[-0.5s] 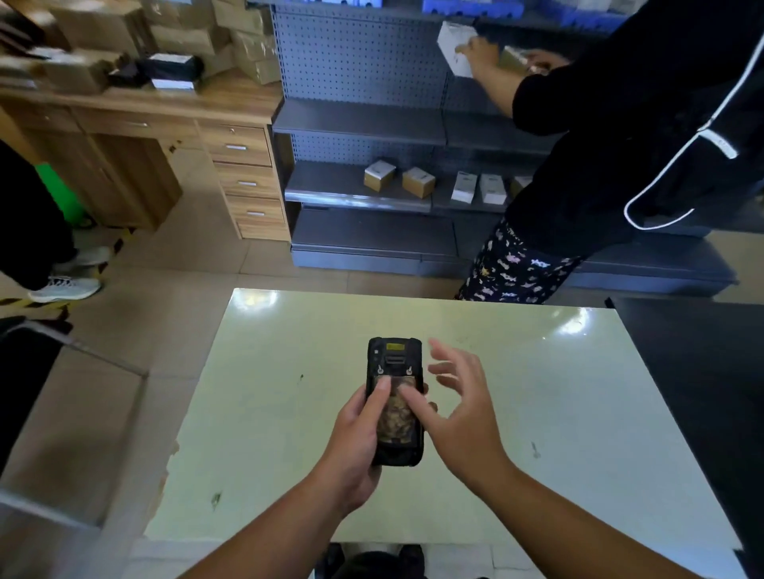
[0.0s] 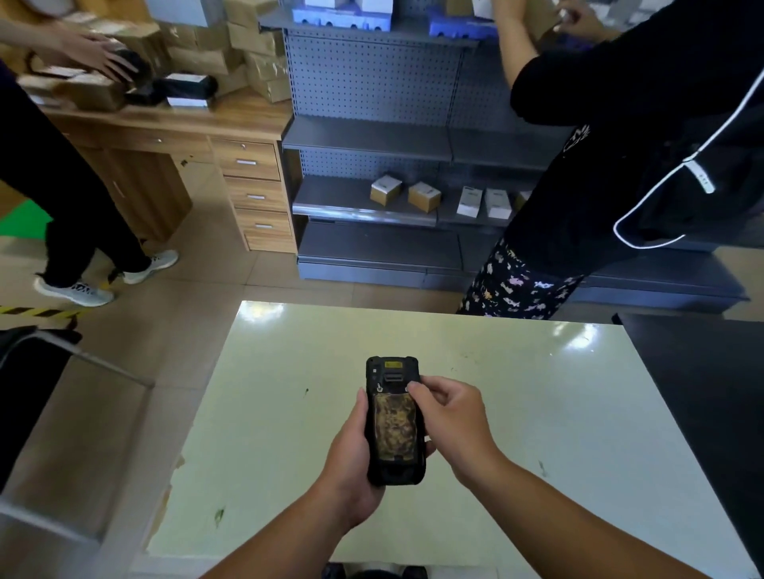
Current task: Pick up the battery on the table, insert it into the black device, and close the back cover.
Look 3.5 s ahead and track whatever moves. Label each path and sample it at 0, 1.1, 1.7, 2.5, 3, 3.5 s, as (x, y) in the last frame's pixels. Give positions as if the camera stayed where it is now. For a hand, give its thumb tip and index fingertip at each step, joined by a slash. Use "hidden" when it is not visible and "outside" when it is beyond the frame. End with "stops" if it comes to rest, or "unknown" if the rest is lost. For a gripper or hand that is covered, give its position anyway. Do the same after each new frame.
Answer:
black handheld device: (395, 420) (382, 410) (382, 419) (392, 426) (397, 439) (383, 452)
left hand: (368, 391)/(413, 396) (361, 389)/(398, 382) (364, 394)/(400, 392) (351, 387)/(403, 402) (350, 444)/(361, 450) (322, 468)/(334, 471)
right hand: (413, 384)/(401, 383) (365, 378)/(366, 382) (367, 390)/(366, 399) (365, 408)/(393, 373) (370, 427)/(395, 395) (362, 445)/(382, 409)

